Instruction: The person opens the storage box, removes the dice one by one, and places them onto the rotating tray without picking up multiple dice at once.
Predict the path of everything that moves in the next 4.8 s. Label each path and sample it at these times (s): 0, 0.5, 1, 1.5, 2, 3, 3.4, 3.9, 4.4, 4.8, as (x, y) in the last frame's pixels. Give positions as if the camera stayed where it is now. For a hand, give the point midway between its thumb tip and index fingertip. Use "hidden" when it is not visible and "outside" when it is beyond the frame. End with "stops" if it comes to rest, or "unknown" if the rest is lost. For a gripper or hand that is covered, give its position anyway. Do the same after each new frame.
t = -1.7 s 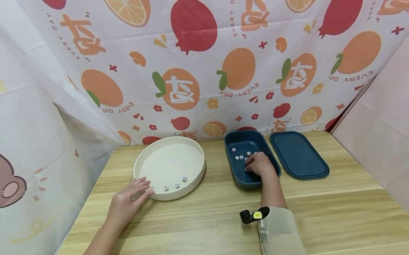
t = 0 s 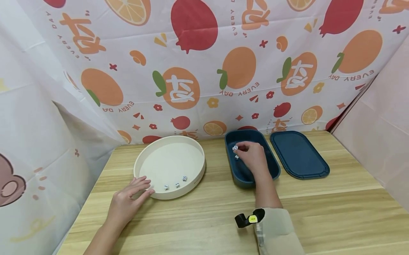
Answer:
small white die: (235, 148) (219, 148) (185, 170) (183, 174) (182, 174) hidden hidden hidden hidden hidden
right hand: (224, 148) (207, 149) (173, 171) (171, 176) (170, 175) (186, 159) (208, 147) (233, 149) (234, 156) (233, 159)

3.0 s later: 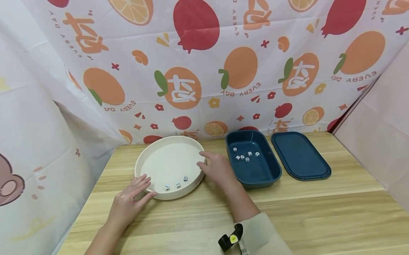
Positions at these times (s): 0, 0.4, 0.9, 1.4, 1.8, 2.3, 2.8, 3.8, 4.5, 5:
small white die: (247, 159) (247, 159) (247, 159) (247, 159) (246, 160) (244, 169) (243, 170) (240, 161) (238, 149) (212, 152)
right hand: (187, 159) (209, 147) (235, 149) (235, 156) (234, 159) (231, 170) (232, 171) (230, 161) (226, 149) (200, 153)

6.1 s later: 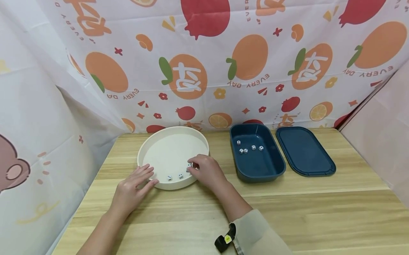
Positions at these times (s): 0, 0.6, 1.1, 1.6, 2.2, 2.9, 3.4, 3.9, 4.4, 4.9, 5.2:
small white die: (190, 165) (187, 176) stops
right hand: (176, 166) (176, 165) (177, 166) (177, 165) (176, 165) (200, 147) (227, 140) stops

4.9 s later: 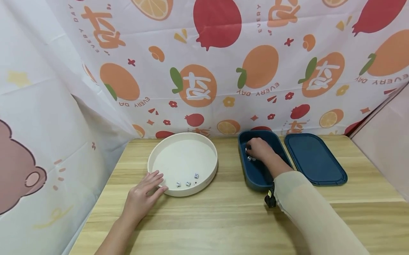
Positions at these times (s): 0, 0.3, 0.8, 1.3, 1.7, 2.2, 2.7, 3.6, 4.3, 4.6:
small white die: (247, 149) (246, 148) (244, 142) (215, 146) (196, 158) (192, 165) (192, 166) (188, 179) stops
right hand: (236, 150) (235, 149) (231, 144) (202, 147) (184, 158) (180, 164) (181, 167) (181, 166) stops

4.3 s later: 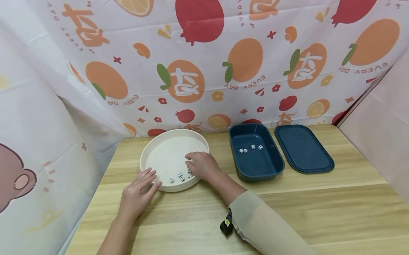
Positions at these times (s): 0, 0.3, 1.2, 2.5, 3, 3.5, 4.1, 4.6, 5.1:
small white die: (253, 147) (253, 147) hidden (252, 148) (251, 142) (238, 134) (206, 140) (190, 154) (189, 160)
right hand: (174, 160) (175, 160) (217, 134) (241, 150) (239, 144) (227, 134) (194, 141) (179, 155) (178, 161)

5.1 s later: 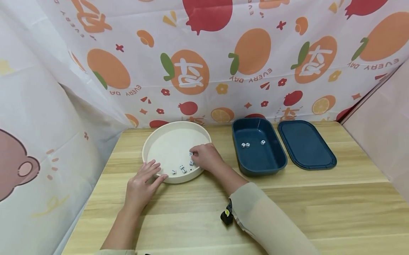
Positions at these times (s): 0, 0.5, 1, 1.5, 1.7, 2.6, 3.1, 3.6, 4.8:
small white die: (263, 142) (263, 142) (263, 142) (263, 142) (263, 142) hidden hidden hidden (222, 132)
right hand: (180, 154) (179, 157) (180, 156) (181, 154) (185, 149) (233, 137) (249, 144) (249, 145) (211, 133)

